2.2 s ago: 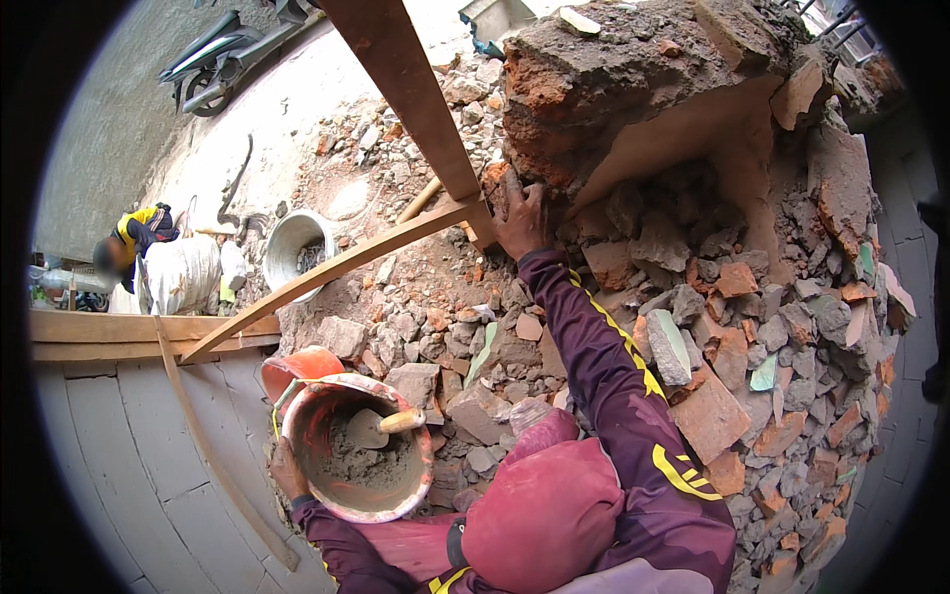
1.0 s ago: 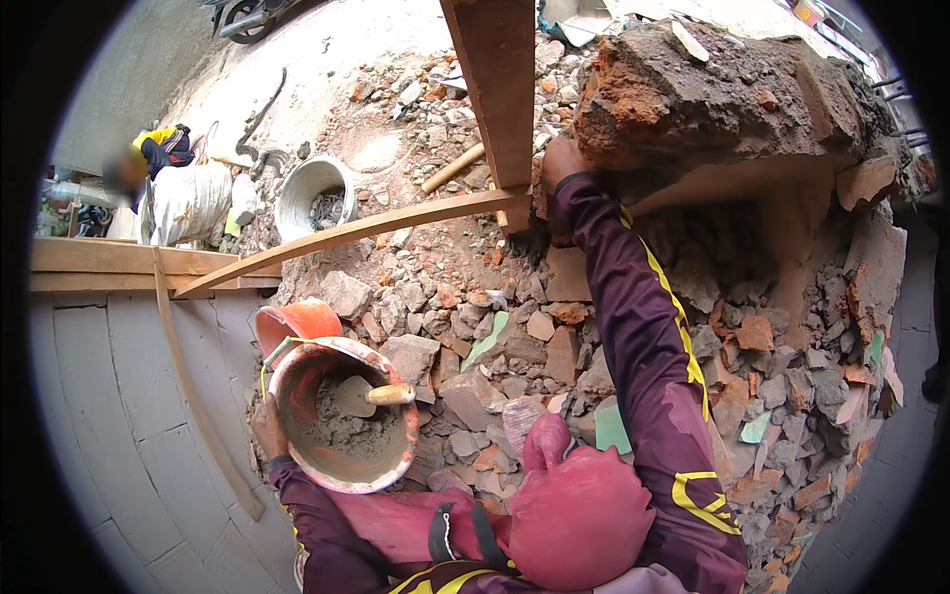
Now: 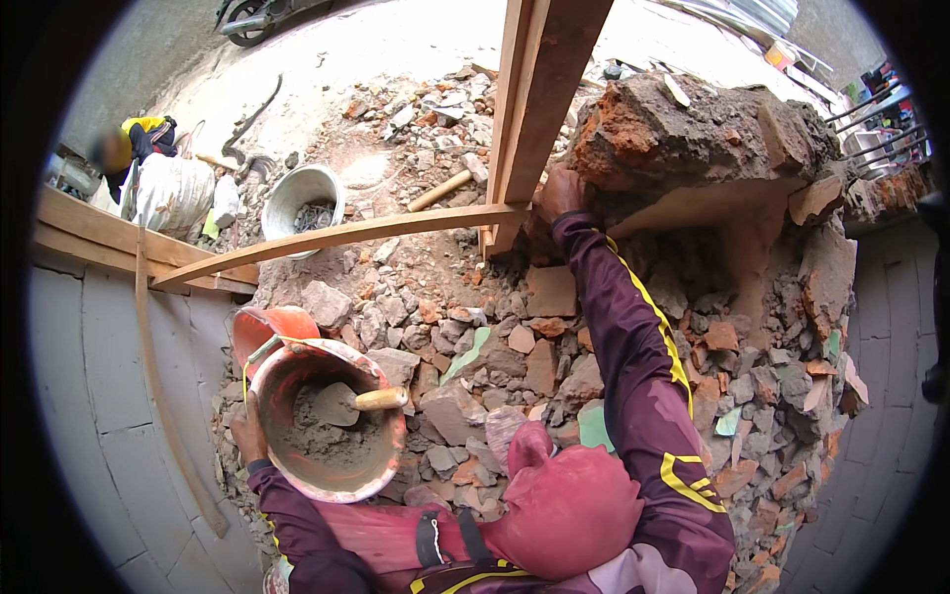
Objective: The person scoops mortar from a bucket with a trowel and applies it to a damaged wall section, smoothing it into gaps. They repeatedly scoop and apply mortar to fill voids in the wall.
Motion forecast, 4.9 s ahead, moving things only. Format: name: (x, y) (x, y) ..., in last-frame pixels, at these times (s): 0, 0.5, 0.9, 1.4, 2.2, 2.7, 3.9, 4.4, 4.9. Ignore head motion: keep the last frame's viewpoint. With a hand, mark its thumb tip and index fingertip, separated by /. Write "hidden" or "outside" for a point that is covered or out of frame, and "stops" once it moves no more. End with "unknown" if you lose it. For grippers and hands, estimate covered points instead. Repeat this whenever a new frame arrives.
orange and white mortar bucket: (327, 419) (322, 419) (320, 419) (314, 421) (317, 427) (313, 432) (312, 433) (315, 429) (336, 414)
small red brick fragment: (543, 181) (543, 188) (549, 174) (548, 181) (545, 192) (551, 180) (534, 199) (536, 197) (542, 203)
left hand: (247, 392)/(250, 416) (246, 392)/(251, 412) (244, 393)/(246, 404) (241, 394)/(245, 403) (242, 398)/(243, 404) (240, 402)/(242, 407) (240, 405)/(242, 409) (244, 400)/(243, 404) (257, 375)/(262, 371)
right hand: (530, 189)/(554, 176) (535, 191)/(557, 187) (543, 211)/(536, 181) (536, 212)/(532, 178) (543, 214)/(533, 191) (540, 214)/(534, 192) (549, 220)/(546, 204) (545, 215)/(545, 204) (397, 419)/(399, 399)

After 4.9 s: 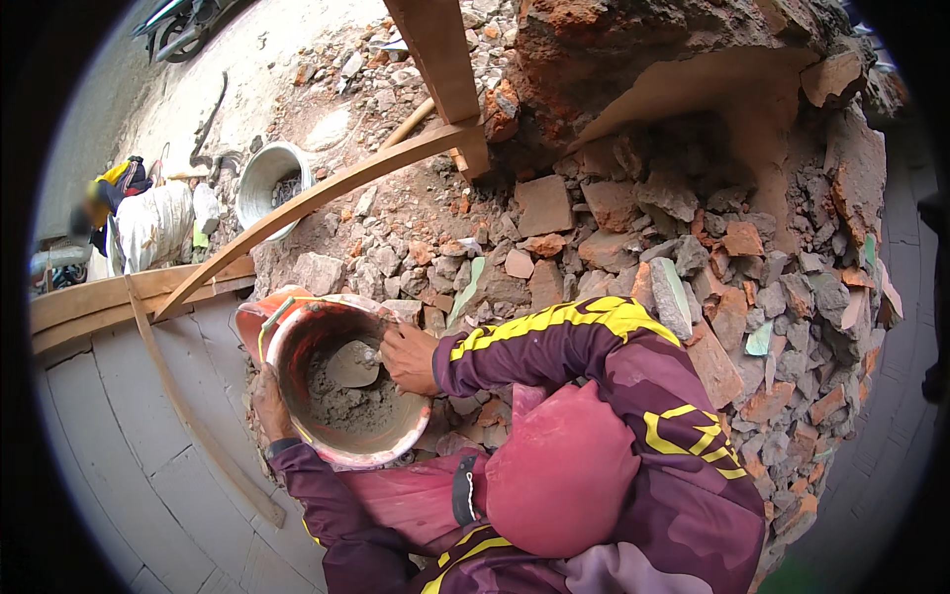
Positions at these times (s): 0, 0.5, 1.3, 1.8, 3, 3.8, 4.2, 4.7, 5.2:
trowel with wooden handle: (371, 359) (382, 336) (530, 174) (561, 163) (420, 357) (405, 418) (520, 315) (514, 144) (511, 144)
left hand: (264, 368)/(271, 361) (277, 354)/(287, 349) (269, 368)/(276, 364) (270, 369)/(275, 367) (293, 359)/(300, 346) (280, 382)/(290, 370) (272, 378)/(287, 366) (263, 382)/(279, 371) (262, 383)/(282, 373)
right hand: (403, 376)/(402, 355) (440, 357)/(421, 316) (565, 175)/(571, 158) (601, 179)/(607, 159) (480, 348)/(469, 334) (453, 426)/(435, 409) (572, 361)/(554, 338) (510, 195)/(530, 169) (508, 191)/(524, 172)

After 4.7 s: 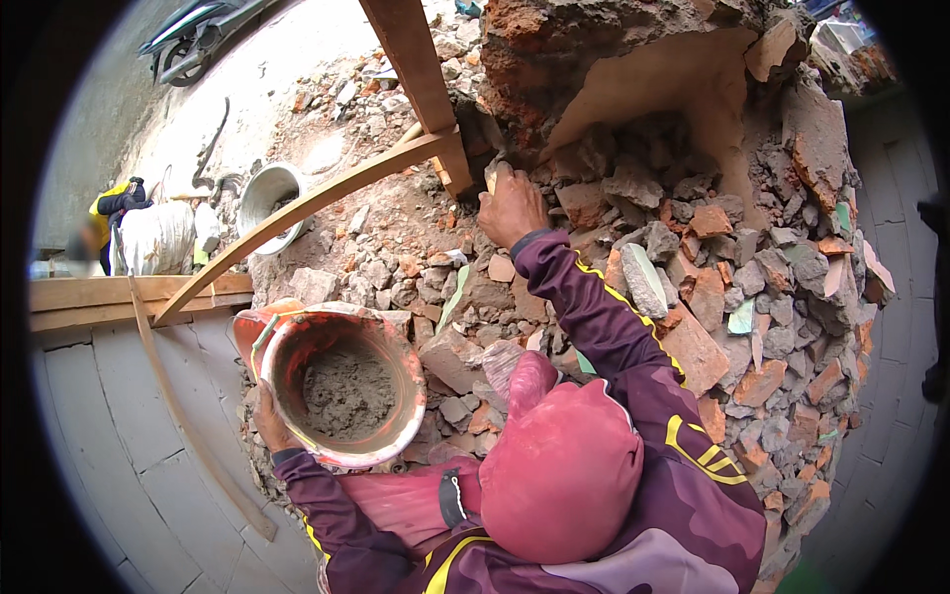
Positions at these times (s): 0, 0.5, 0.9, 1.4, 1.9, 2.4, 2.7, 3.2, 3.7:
trowel with wooden handle: (488, 151) (484, 150) (484, 112) (488, 121) (473, 144) (500, 136) (485, 119) (476, 124) (433, 331)
left hand: (256, 382)/(273, 374) (256, 382)/(275, 374) (256, 383)/(274, 375) (257, 382)/(277, 376) (259, 383)/(276, 377) (259, 383)/(275, 379) (257, 380)/(276, 374) (254, 380)/(273, 373) (282, 359)/(291, 351)
right hand: (487, 198)/(505, 175) (484, 193)/(499, 176) (476, 157)/(492, 155) (475, 169)/(491, 164) (462, 188)/(481, 175) (490, 186)/(507, 176) (482, 178)/(500, 160) (480, 167)/(494, 148) (491, 341)/(474, 317)

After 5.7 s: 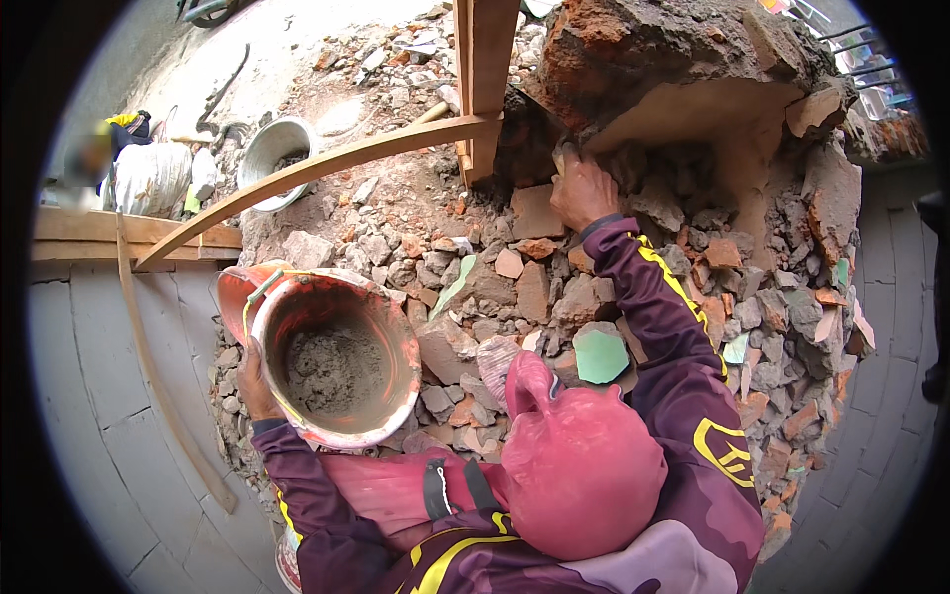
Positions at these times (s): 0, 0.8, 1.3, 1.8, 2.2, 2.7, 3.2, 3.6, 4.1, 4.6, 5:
trowel with wooden handle: (555, 134) (541, 148) (546, 132) (564, 123) (554, 156) (579, 170) (356, 272) (389, 378) (396, 367) (586, 189) (562, 121)
left hand: (247, 340)/(266, 333) (244, 336)/(267, 329) (244, 336)/(264, 326) (245, 340)/(263, 329) (242, 337)/(263, 327) (251, 337)/(269, 332) (287, 322)/(293, 311) (284, 324)/(294, 311) (253, 324)/(265, 315) (246, 326)/(266, 317) (244, 334)/(267, 326)
right hand: (559, 180)/(568, 152) (545, 194)/(559, 180) (545, 183)/(557, 164) (564, 180)/(577, 164) (567, 165)/(563, 189) (596, 191)/(593, 205) (392, 296)/(386, 286) (414, 395)/(407, 377) (442, 385)/(444, 385) (595, 250)/(590, 231) (569, 164)/(578, 152)

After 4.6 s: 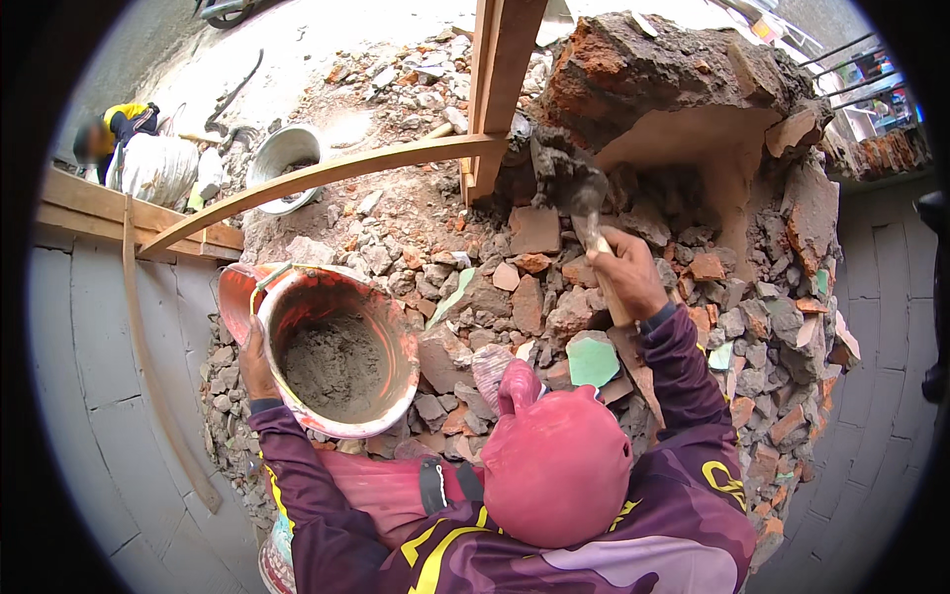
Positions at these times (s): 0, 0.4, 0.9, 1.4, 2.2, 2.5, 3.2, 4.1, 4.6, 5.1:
trowel with wooden handle: (582, 205) (562, 144) (556, 135) (571, 159) (553, 162) (533, 136) (564, 145) (590, 163) (592, 174) (532, 263)
left hand: (249, 320)/(268, 314) (246, 328)/(268, 323) (246, 325)/(270, 321) (246, 326)/(267, 320) (244, 324)/(267, 324) (242, 324)/(264, 319) (244, 327)/(266, 322) (249, 329)/(267, 325) (255, 322)/(275, 321) (273, 315)/(286, 314)
right hand: (589, 260)/(584, 244) (566, 183)/(575, 173) (552, 180)/(563, 173) (565, 207)/(574, 196) (547, 206)/(558, 202) (526, 181)/(536, 174) (574, 201)/(584, 186) (605, 188)/(615, 178) (602, 206)/(613, 199) (570, 311)/(572, 282)

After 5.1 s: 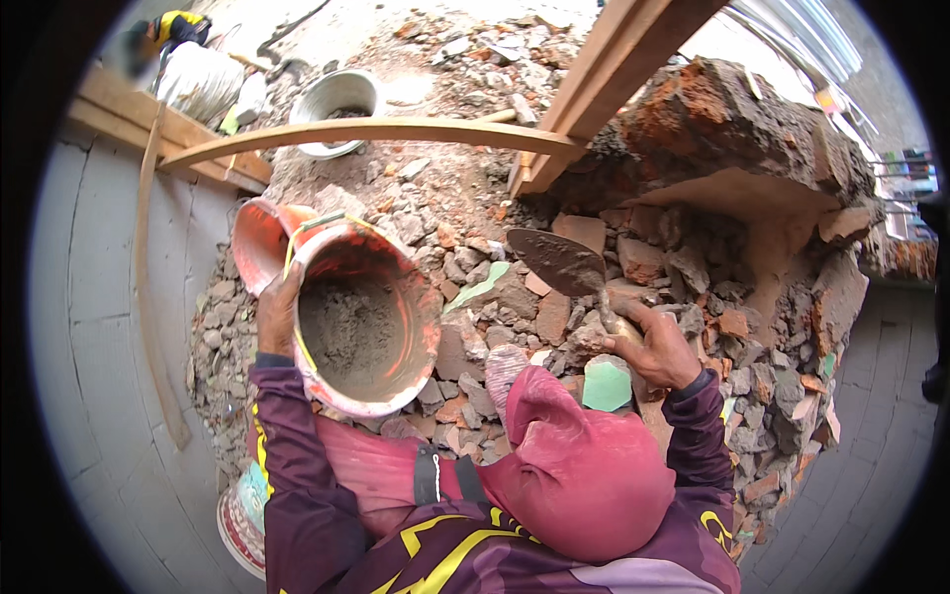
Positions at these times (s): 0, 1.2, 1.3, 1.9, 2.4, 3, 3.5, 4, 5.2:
orange and white mortar bucket: (362, 316) (359, 344) (356, 338) (355, 329) (359, 320) (359, 334) (361, 318) (354, 313) (351, 316)
trowel with wooden handle: (582, 279) (359, 373) (366, 378) (414, 362) (423, 360) (440, 273) (383, 374) (562, 335) (622, 205)
left hand: (294, 265)/(307, 265) (319, 302)/(329, 286) (310, 293)/(322, 287) (341, 268)/(351, 262) (342, 255)/(351, 250) (323, 268)/(336, 260) (286, 270)/(300, 265) (275, 261)/(291, 256) (273, 262)/(292, 258)
right hand: (609, 336)/(615, 307) (385, 394)/(381, 385) (394, 399)/(391, 386) (425, 370)/(429, 351) (429, 381)/(435, 363) (466, 307)/(482, 294) (413, 402)/(411, 383) (587, 381)/(578, 370) (626, 233)/(618, 239)

